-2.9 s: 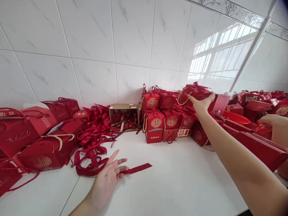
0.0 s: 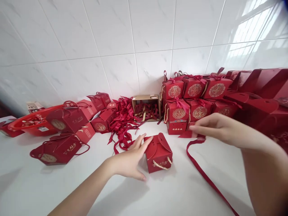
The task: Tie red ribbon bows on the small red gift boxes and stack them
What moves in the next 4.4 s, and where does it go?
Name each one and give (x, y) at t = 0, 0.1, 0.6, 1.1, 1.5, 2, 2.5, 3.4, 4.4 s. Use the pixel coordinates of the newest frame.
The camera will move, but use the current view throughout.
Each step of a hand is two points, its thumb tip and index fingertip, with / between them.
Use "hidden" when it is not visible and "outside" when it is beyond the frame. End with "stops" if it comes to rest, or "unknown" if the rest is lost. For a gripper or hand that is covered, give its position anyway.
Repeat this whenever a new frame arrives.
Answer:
red gift box with gold rope handles: (158, 154) (158, 154) (158, 152) (156, 154) (157, 154) (157, 153) (157, 154) (159, 152) (168, 159)
red satin ribbon: (198, 167) (200, 167) (194, 160) (191, 158) (191, 158) (191, 158) (190, 158) hidden (180, 164)
left hand: (148, 180)/(153, 138) (149, 172)/(152, 134) (158, 151)/(163, 144) (157, 154)/(162, 146) (160, 150)/(163, 144) (162, 141)/(162, 143) (160, 136)/(162, 138) (152, 138)/(152, 134) (156, 143)/(159, 137)
right hand: (193, 130)/(203, 140) (181, 134)/(194, 144) (171, 134)/(182, 142) (170, 136)/(182, 144) (169, 136)/(182, 145) (167, 138)/(174, 150) (164, 130)/(157, 123) unknown

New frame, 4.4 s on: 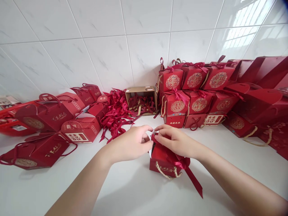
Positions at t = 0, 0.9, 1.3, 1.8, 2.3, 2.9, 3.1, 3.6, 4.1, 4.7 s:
red gift box with gold rope handles: (167, 159) (169, 160) (167, 160) (167, 170) (168, 173) (167, 171) (167, 171) (167, 171) (168, 186) (164, 178)
red satin ribbon: (181, 164) (184, 165) (151, 140) (189, 181) (183, 156) (182, 159) (179, 156) (186, 152) (196, 141) (181, 108)
left hand: (153, 142)/(156, 133) (152, 139)/(151, 143) (121, 141)/(119, 141) (158, 145)/(153, 148) (153, 152)/(139, 158) (140, 169)/(138, 177) (145, 182)/(148, 177) (112, 135)/(119, 139) (141, 88)/(146, 88) (193, 90)/(170, 64)
right hand: (156, 137)/(161, 147) (156, 140)/(162, 147) (186, 133)/(188, 139) (177, 152)/(180, 154) (187, 153)/(192, 150) (200, 162)/(201, 172) (186, 175)/(187, 184) (224, 141)/(213, 136) (230, 98)/(218, 106) (198, 86)/(191, 92)

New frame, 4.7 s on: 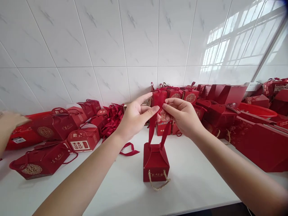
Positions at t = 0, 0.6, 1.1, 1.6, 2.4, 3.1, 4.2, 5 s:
red gift box with gold rope handles: (156, 163) (156, 163) (156, 163) (156, 163) (156, 162) (155, 169) (155, 166) (152, 163)
red satin ribbon: (160, 114) (154, 125) (154, 147) (154, 153) (155, 153) (156, 154) (155, 152) (151, 153)
left hand: (161, 106)/(154, 94) (152, 119)/(152, 109) (113, 143)/(115, 129) (138, 151)/(137, 148) (149, 154)/(141, 151) (149, 153)/(153, 158) (153, 159)/(152, 159) (142, 146)/(138, 154)
right hand: (163, 105)/(163, 107) (165, 123)/(157, 125) (202, 139)/(202, 142) (174, 152)/(171, 141) (162, 151)/(163, 145) (164, 147)/(167, 153) (158, 160)/(161, 160) (166, 156)/(169, 157)

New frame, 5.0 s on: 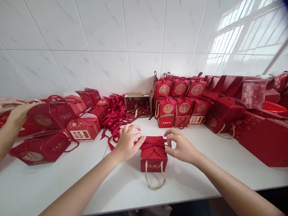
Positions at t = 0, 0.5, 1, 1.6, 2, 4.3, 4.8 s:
red gift box with gold rope handles: (154, 155) (152, 153) (173, 91) (171, 92) stops
red satin ribbon: (153, 145) (152, 143) (175, 78) (175, 82) stops
red gift box with red rope handles: (84, 128) (84, 128) (84, 128) (84, 128) (84, 128) (102, 123) (143, 143)
red satin ribbon: (116, 138) (116, 138) (116, 138) (128, 139) (125, 136) hidden (176, 138)
left hand: (144, 137)/(139, 145) (142, 139)/(140, 146) (135, 138)/(132, 131) (132, 142)/(133, 143) (130, 135)/(132, 137) (95, 123)/(90, 120) (137, 160)/(133, 128)
right hand: (168, 148)/(171, 149) (164, 172)/(159, 135) (169, 95)/(184, 80) (140, 133)/(139, 128) (130, 132)/(132, 135) unknown

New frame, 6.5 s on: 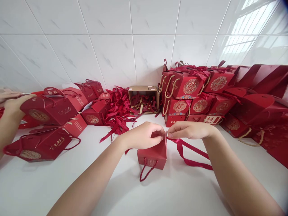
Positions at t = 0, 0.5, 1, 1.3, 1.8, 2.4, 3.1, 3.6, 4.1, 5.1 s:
red gift box with red rope handles: (153, 151) (152, 152) (153, 151) (153, 151) (153, 148) (157, 150) (158, 152) (159, 152) (157, 159) (156, 165)
red satin ribbon: (188, 161) (187, 162) (186, 162) (185, 160) (203, 127) (168, 144) (164, 147) (145, 133) (158, 141) (155, 152)
left hand: (161, 139)/(166, 142) (162, 138)/(165, 142) (160, 130)/(163, 134) (157, 116)/(156, 119) (148, 134)/(146, 132) (151, 132)/(150, 128) (152, 135)/(150, 138) (126, 131)/(121, 131) (146, 136)/(143, 146) (138, 152)/(129, 160)
right hand: (169, 138)/(181, 139) (168, 139)/(178, 140) (169, 131)/(168, 131) (164, 128)/(162, 133) (233, 95)/(227, 115) (159, 134)/(164, 137) (157, 137)/(161, 140) (182, 131)/(185, 137) (172, 148)/(173, 150) (174, 147)/(181, 153)

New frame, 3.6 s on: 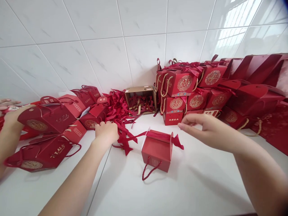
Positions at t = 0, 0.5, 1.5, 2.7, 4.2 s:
red gift box with red rope handles: (157, 151) (156, 158) (156, 164) (158, 171) outside
red satin ribbon: (144, 134) (156, 140) (155, 152) (165, 146) (175, 141)
left hand: (125, 133)/(120, 134) (143, 137)/(142, 146) (137, 153)/(130, 161) (104, 151)/(107, 142) (130, 91)/(135, 87)
right hand: (178, 128)/(182, 133) (169, 146)/(172, 147) (173, 145)/(180, 150) (201, 132)/(200, 129) (182, 84)/(175, 92)

